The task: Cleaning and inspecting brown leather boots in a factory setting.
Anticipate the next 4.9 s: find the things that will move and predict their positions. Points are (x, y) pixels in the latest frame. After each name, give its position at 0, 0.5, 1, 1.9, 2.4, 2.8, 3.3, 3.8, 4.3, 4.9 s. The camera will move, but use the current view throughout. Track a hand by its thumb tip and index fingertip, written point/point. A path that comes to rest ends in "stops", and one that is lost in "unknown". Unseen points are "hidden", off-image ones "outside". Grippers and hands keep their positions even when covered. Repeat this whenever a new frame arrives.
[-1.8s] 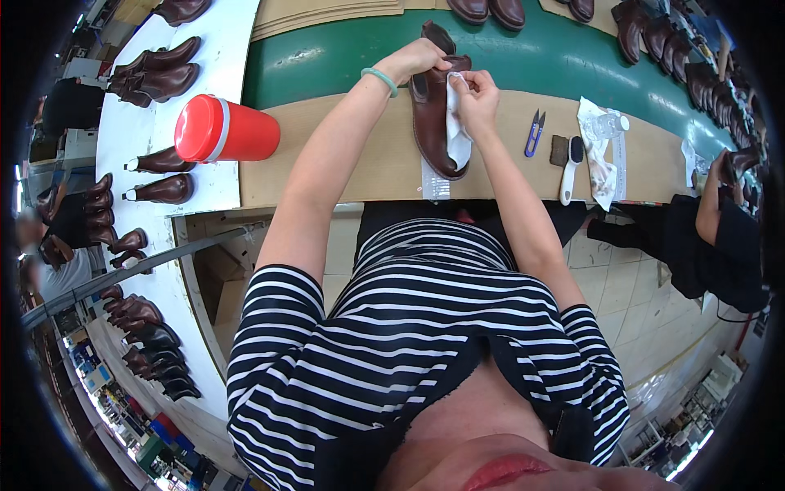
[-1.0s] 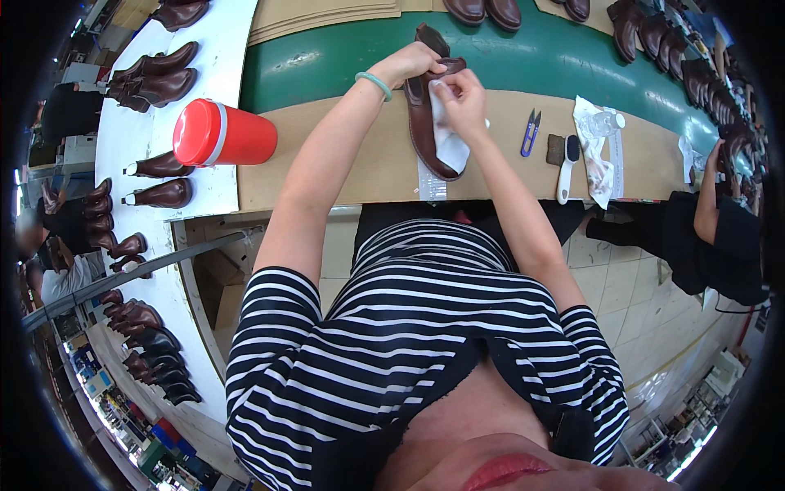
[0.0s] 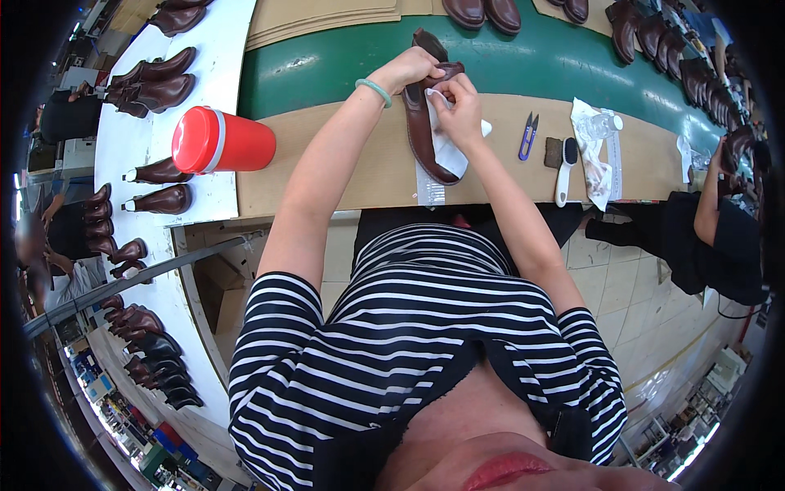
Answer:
brown leather ankle boot: (428, 122) (429, 124) (426, 122) (484, 67) (602, 46) (635, 26) (615, 18) stops
white wiping cloth: (448, 147) (448, 150) (446, 149) (514, 209) (596, 158) (620, 84) (632, 90) (523, 152) (485, 160) (482, 155)
left hand: (443, 74)/(443, 79) (442, 79)/(443, 83) (443, 75)/(444, 79) (489, 9)/(493, 16) outside (448, 94)/(450, 93) (458, 99)/(459, 100) (482, 108)/(481, 86) (479, 148)/(481, 122) (472, 134)/(473, 117)
right hand: (433, 93)/(437, 92) (439, 97)/(444, 96) (433, 97)/(439, 94) (535, 141)/(508, 123) (635, 100)/(619, 100) (652, 44)/(640, 46) (645, 64)/(643, 55) (530, 129)/(531, 108) (496, 143)/(495, 127) (493, 134)/(492, 133)

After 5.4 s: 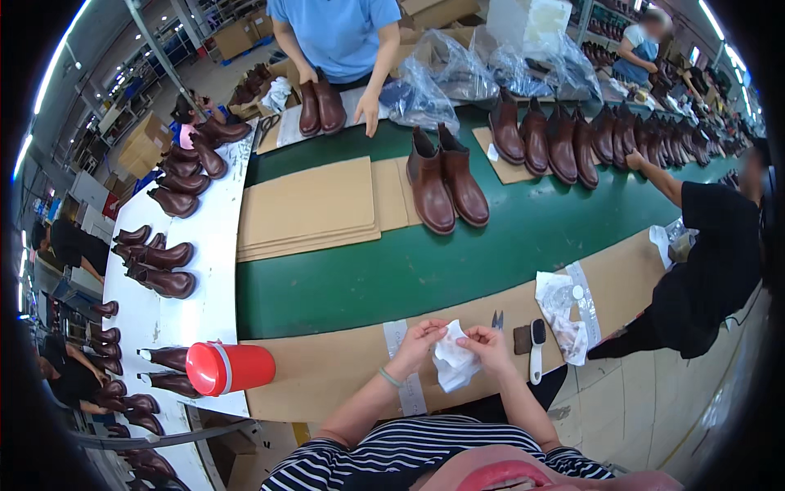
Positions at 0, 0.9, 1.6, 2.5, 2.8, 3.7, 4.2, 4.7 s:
white wiping cloth: (454, 358) (436, 377) (506, 318) (432, 354) (433, 352) (440, 398) (403, 382) (411, 378)
pair of brown leather boots: (446, 184) (446, 194) (451, 231) (420, 355) (419, 351) (426, 353) (425, 366) (422, 356)
left hand: (444, 329)/(447, 325) (455, 163)/(444, 148) (439, 185)/(441, 193) (412, 322)/(418, 326) (412, 321)/(415, 321) (400, 338)/(403, 306) (399, 357)/(414, 316) (400, 356)/(409, 306)
right hand: (458, 342)/(458, 337) (432, 357)/(434, 348) (515, 287)/(515, 275) (432, 324)/(433, 317) (434, 323)/(436, 316) (432, 373)/(431, 365) (405, 354)/(406, 346) (418, 351)/(418, 345)

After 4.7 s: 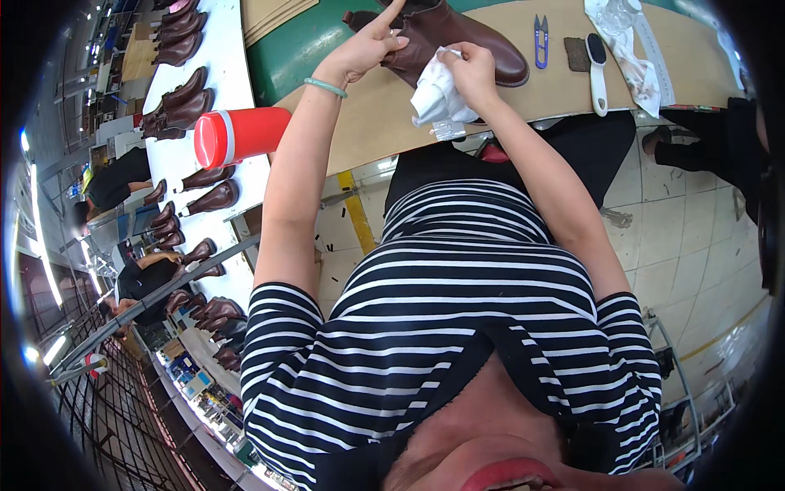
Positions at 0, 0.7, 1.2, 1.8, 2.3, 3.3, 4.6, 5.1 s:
right hand: (439, 54)/(441, 52) (434, 52)/(433, 51) (436, 51)/(435, 49) (429, 51)/(428, 50) stops

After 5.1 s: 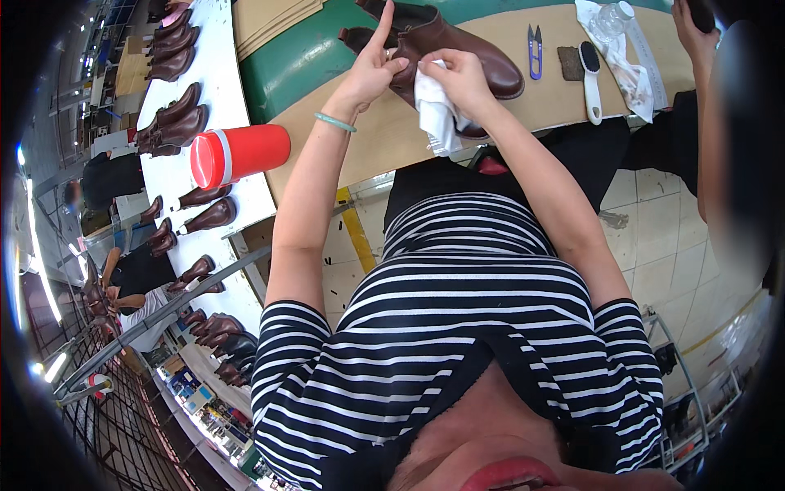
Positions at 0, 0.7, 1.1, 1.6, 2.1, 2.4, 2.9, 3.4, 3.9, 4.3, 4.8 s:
white wiping cloth: (435, 109) (440, 112) (450, 110) (436, 111) (435, 107) (436, 107) (442, 107) (445, 108) (548, 152) (625, 179) (621, 160)
pair of brown leather boots: (434, 61) (436, 62) (438, 63) (430, 64) (435, 61) (437, 59) (439, 61) (438, 63) (438, 76) (439, 94) (439, 94)
left hand: (410, 64)/(393, 5) (411, 63)/(392, 7) (409, 64)/(391, 6) (407, 64)/(390, 4) (416, 58)/(391, 5) (410, 63)/(393, 9) (411, 65)/(396, 8) (411, 66)/(394, 9) (418, 45)/(391, 2) outside (658, 14)/(663, 9)
right hand: (425, 66)/(423, 64) (429, 68)/(428, 66) (431, 68)/(429, 66) (424, 68)/(424, 69) (428, 68)/(427, 66) (425, 67)/(423, 66) (427, 66)/(426, 65) (431, 65)/(429, 65) (544, 97)/(541, 96) (627, 122)/(623, 114) (583, 107)/(595, 98)

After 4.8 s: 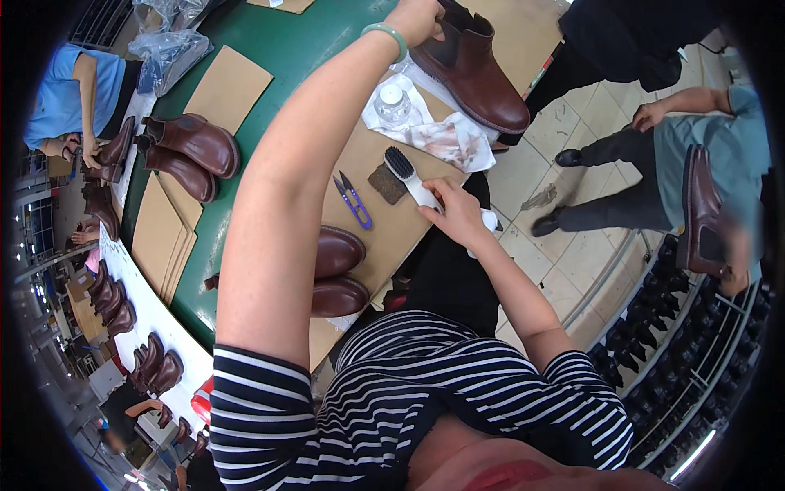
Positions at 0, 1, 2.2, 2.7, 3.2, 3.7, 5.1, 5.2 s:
white wiping cloth: (487, 225) (473, 229) (388, 242) (368, 236) (360, 229) (345, 209) (342, 127) (346, 128)
brown leather ankle boot: (472, 68) (259, 140) (260, 138) (258, 137) (265, 133) (263, 130) (277, 118) (278, 120)
purple thread snips: (353, 200) (353, 200) (366, 200) (334, 189) (332, 181) (316, 161) (296, 143) (297, 143)
left hand: (434, 33)/(434, 20) (241, 154)/(240, 156) (233, 172)/(233, 159) (231, 167)/(231, 160) (243, 168)/(241, 152) (249, 163)/(252, 146) (263, 150)/(271, 132) (262, 150)/(270, 131)
right hand: (424, 209)/(430, 189) (411, 202)/(420, 182) (354, 193)/(347, 193) (318, 186)/(314, 181) (316, 180)/(314, 167) (297, 167)/(294, 156) (288, 156)/(285, 134) (290, 155)/(289, 135)

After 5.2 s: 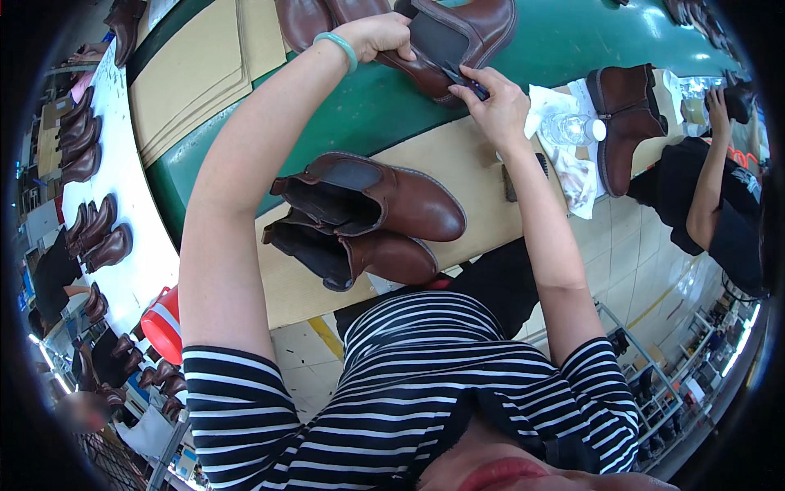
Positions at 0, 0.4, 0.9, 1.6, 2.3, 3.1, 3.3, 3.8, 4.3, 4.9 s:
white wiping cloth: (536, 113) (530, 116) (543, 106) (547, 101) (549, 101) (522, 140) (513, 154) (490, 139) (537, 281) hidden
brown leather ankle boot: (455, 42) (451, 40) (451, 40) (453, 43) (453, 42) (458, 44) (456, 45) (462, 37) (479, 40) (554, 29)
purple thread snips: (465, 81) (458, 76) (462, 71) (469, 71) (470, 71) (509, 66) (525, 76) (522, 137) (512, 205) (655, 113)
left hand: (410, 55)/(425, 42) (409, 54)/(423, 42) (417, 55)/(429, 42) (422, 57)/(433, 42) (421, 58)/(434, 42) (423, 53)/(437, 38) (417, 50)/(434, 35) (426, 48)/(442, 37) (444, 22)/(467, 16) outside
right hand: (455, 87)/(466, 67) (451, 82)/(460, 65) (461, 77)/(464, 63) (465, 78)/(467, 66) (467, 78)/(470, 68) (490, 59)/(491, 53) (521, 57)/(506, 57) (471, 52)/(474, 53) (492, 223)/(490, 196) (642, 117)/(648, 111)

